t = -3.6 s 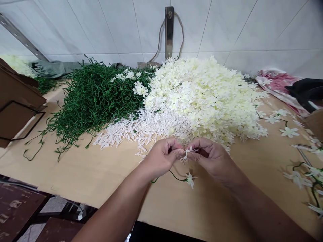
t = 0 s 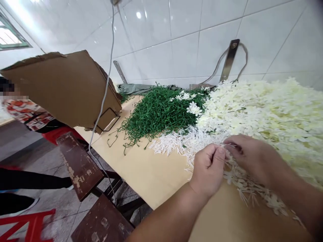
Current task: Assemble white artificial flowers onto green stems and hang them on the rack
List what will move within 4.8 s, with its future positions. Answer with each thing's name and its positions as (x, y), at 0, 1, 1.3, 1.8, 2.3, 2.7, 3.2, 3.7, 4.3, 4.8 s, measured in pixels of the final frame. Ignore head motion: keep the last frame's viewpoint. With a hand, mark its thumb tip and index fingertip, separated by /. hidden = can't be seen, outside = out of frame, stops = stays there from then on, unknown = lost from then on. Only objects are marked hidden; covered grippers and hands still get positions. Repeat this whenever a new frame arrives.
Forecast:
green branched stem: hidden hidden hidden hidden hidden hidden (242, 163) (267, 186) (249, 189) (232, 191)
white plastic stamen: hidden (239, 157) (246, 167) (260, 182) (285, 178) (292, 179) (304, 182) (279, 181) (287, 178) (310, 173)
left hand: (222, 148)/(227, 161) (240, 159)/(236, 159) (248, 165)/(242, 167) (270, 180)/(254, 185) (198, 138)/(198, 138) (177, 119)/(175, 122) (243, 146)/(228, 145) (275, 167)/(267, 166) (265, 167)/(257, 173) (242, 165)/(244, 165)

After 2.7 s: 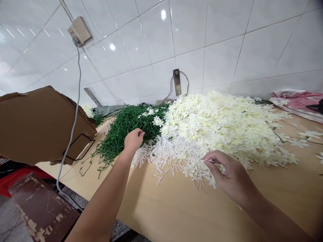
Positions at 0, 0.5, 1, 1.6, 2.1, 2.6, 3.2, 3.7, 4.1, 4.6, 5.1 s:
green branched stem: hidden (182, 157) (200, 170) (192, 176) (186, 182) (189, 174) (187, 163) (186, 166) (185, 169) (186, 170) (187, 176)
white plastic stamen: (208, 160) (208, 160) (206, 163) (207, 160) (216, 153) (211, 157) (206, 159) (197, 164) (203, 157) (205, 159) (207, 157)
white flower blossom: hidden hidden hidden hidden hidden (189, 152) (183, 147) (194, 152) (190, 152) (192, 150) (201, 156)
left hand: (144, 134)/(144, 136) (179, 145)/(174, 146) (202, 155)/(200, 155) (198, 156)/(196, 162) (191, 159)/(194, 158) (185, 153)/(190, 152) (180, 147)/(182, 146) (191, 151)/(193, 151) (191, 148)/(188, 148) (194, 152)/(190, 151) (202, 157)/(200, 156)
right hand: (207, 161)/(206, 165) (206, 161)/(207, 163) (205, 164)/(205, 167) (206, 158)/(207, 160) (214, 153)/(216, 155) (209, 158)/(209, 160) (204, 160)/(205, 162) (200, 164)/(198, 166) (203, 159)/(203, 161) (203, 159)/(204, 161) (206, 159)/(206, 161)

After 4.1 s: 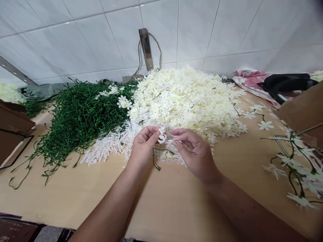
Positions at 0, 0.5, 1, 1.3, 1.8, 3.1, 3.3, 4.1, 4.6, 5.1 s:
green branched stem: (155, 156) (156, 157) (158, 164) (158, 164) (157, 164) (155, 172) (155, 171) (157, 158) (157, 149) (145, 130)
white plastic stamen: (175, 141) (177, 141) (178, 140) (178, 140) (177, 141) (177, 146) (177, 147) hidden hidden hidden
white flower blossom: (161, 136) (163, 134) (173, 139) (172, 140) (172, 141) (171, 145) (172, 146) (176, 142) stops
left hand: (162, 132)/(159, 132) (165, 135)/(161, 135) (173, 140)/(172, 139) (173, 141)/(171, 139) (173, 141)/(171, 139) (172, 144)/(170, 142) (170, 147)/(171, 143) (154, 164)/(160, 160) (150, 155)/(155, 155) (139, 122)/(143, 119)

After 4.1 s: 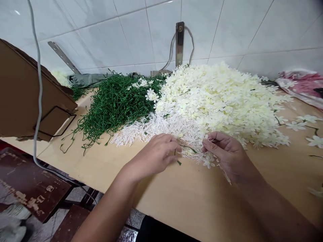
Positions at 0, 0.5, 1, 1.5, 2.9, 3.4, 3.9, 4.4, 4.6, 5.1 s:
green branched stem: (182, 151) (180, 143) (173, 123) (180, 151) (183, 161) (183, 163) (183, 163) (183, 164) (183, 163) (183, 160)
white plastic stamen: hidden hidden hidden hidden hidden (211, 140) (208, 142) (207, 143) (205, 144) (205, 144)
white flower blossom: (206, 139) (205, 139) (204, 138) (206, 138) (204, 139) (203, 140) (201, 142) (201, 144) (199, 145) (198, 144)
left hand: (178, 156)/(184, 154) (173, 147)/(177, 149) (169, 114)/(174, 112) (191, 125)/(188, 130) (199, 140)/(198, 145) (197, 140)/(196, 147) (197, 142)/(195, 148) (197, 143)/(197, 148) (196, 142)/(195, 147) (195, 141)/(193, 145)
right hand: (202, 141)/(206, 144) (202, 143)/(207, 144) (204, 141)/(207, 142) (206, 139)/(208, 141) (205, 140)/(209, 143) (204, 142)/(209, 145) (202, 143)/(206, 146) (200, 143)/(205, 147) (199, 144)/(203, 147) (197, 145)/(201, 148)

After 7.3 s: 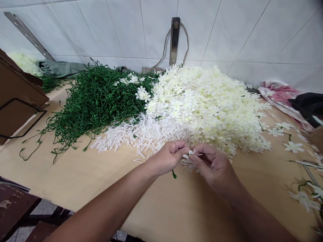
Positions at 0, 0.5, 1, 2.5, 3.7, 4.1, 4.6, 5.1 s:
green branched stem: (174, 173) (167, 163) (151, 172) (168, 156) (172, 159) (172, 162) hidden hidden
white flower blossom: (189, 155) (189, 150) (170, 172) (167, 167) (170, 166) (172, 166) (171, 168) hidden
white flower blossom: hidden hidden hidden hidden (182, 141) (185, 145) (189, 148) (189, 148)
left hand: (196, 149)/(185, 157) (188, 144)/(180, 153) (170, 161)/(165, 166) (170, 134)/(175, 132) (186, 142)/(188, 140) (190, 144)/(184, 147) (190, 147)/(188, 145) (188, 148)/(188, 144)
right hand: (189, 155)/(191, 160) (201, 151)/(201, 153) (190, 151)/(185, 151) (212, 136)/(211, 135) (201, 143)/(206, 144) (201, 142)/(198, 141) (196, 147)/(197, 148) (194, 150)/(192, 153)

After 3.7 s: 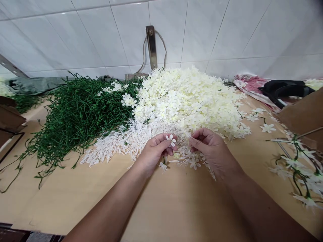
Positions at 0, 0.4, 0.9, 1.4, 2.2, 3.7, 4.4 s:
green branched stem: (164, 159) (165, 162) hidden hidden hidden (154, 151) (151, 160)
white flower blossom: (164, 166) (166, 166) (165, 168) hidden hidden (163, 168) (165, 159)
white flower blossom: (171, 140) (175, 143) (179, 146) (178, 146) (179, 144) (188, 144) (186, 146)
left hand: (175, 140)/(177, 138) (179, 141)/(175, 146) (179, 144)/(178, 142) (178, 146)/(178, 142) (180, 145)/(179, 138) (155, 146)/(158, 147) (148, 159)/(153, 163)
right hand: (188, 139)/(194, 139) (188, 138)/(186, 137) (184, 144)/(185, 144) (184, 147)/(182, 150) (184, 145)/(186, 147) (185, 144)/(191, 146) (182, 147)/(187, 147)

